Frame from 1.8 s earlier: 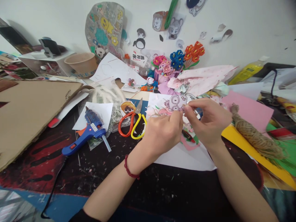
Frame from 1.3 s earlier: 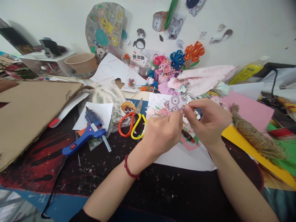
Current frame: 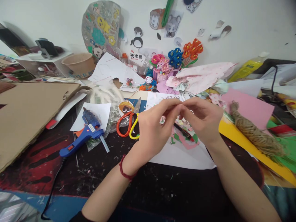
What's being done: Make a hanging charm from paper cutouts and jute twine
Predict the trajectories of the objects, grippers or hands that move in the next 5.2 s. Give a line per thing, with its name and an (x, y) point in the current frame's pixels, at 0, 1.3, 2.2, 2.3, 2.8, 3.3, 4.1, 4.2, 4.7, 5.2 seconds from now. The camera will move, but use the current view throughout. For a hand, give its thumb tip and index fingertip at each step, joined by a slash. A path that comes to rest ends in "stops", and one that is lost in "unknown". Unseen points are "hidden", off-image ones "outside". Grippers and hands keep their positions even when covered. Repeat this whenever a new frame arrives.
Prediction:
cartoon paper cutout with jute twine loop: (170, 106) (176, 121) (172, 103) stops
left hand: (181, 108)/(183, 105) (173, 108)/(179, 113) (179, 116)/(176, 124) (179, 115)/(174, 123) (180, 115)/(175, 124) (179, 116)/(176, 120) (181, 117)/(177, 124) (180, 118)/(176, 125) (179, 116)/(176, 125) (177, 116)/(175, 128)
right hand: (179, 110)/(180, 109) (178, 113)/(178, 115) (181, 110)/(183, 111) (181, 111)/(183, 111) (182, 110)/(183, 112) (182, 111)/(183, 113) (182, 112)/(184, 112) stops

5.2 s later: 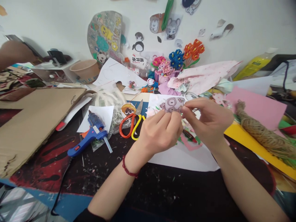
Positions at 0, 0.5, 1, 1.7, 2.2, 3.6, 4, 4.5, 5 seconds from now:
right hand: (182, 111)/(183, 112) (181, 112)/(182, 112) (179, 114)/(180, 114) (180, 113)/(183, 113) (179, 114)/(182, 113) (179, 113)/(181, 111) (178, 116)/(180, 114) (181, 112)/(183, 112) (182, 112)/(184, 113)

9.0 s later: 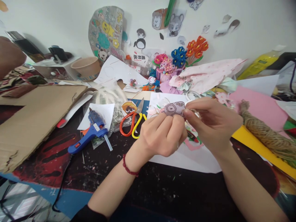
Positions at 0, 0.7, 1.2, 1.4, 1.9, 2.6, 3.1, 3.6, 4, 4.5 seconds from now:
cartoon paper cutout with jute twine loop: (173, 109) (173, 108) (172, 108) (172, 108) (172, 109) (171, 106) (173, 106) (174, 106) (174, 105) (181, 102)
left hand: (176, 121)/(176, 131) (175, 119)/(175, 131) (176, 120)/(176, 132) (176, 119)/(175, 132) (176, 120)/(176, 132) (177, 120)/(175, 131) (177, 119)/(177, 130) (177, 118)/(177, 132) (180, 117)/(180, 132) (185, 117)/(185, 130)

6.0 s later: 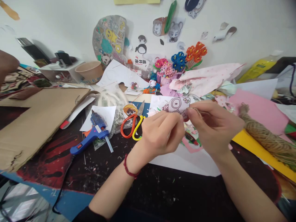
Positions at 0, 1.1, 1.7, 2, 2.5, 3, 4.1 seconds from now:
right hand: (188, 111)/(188, 114) (181, 115)/(185, 113) (181, 117)/(183, 113) (179, 116)/(183, 112) (180, 115)/(183, 112) (181, 114)/(183, 112) (180, 117)/(183, 113)

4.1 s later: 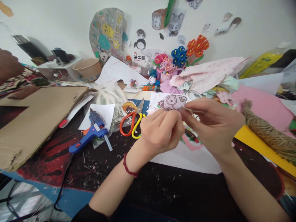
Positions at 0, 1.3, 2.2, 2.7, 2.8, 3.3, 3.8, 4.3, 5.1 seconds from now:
cartoon paper cutout with jute twine loop: (172, 102) (173, 104) (174, 104) (177, 100) (178, 100) (179, 99) (177, 100) (174, 103) (162, 121)
left hand: (178, 115)/(180, 127) (176, 118)/(181, 130) (175, 120)/(180, 132) (171, 105)/(170, 124) (173, 104)/(169, 123) (183, 114)/(186, 117) (183, 114)/(186, 117) (185, 115)/(186, 117) (155, 93)/(160, 116)
right hand: (180, 114)/(183, 109) (181, 114)/(184, 110) (185, 111)/(186, 110) (191, 111)/(186, 109) (191, 111)/(186, 109) (187, 110)/(191, 108) (186, 111)/(188, 108) (185, 113)/(184, 110) (197, 151)/(173, 123)

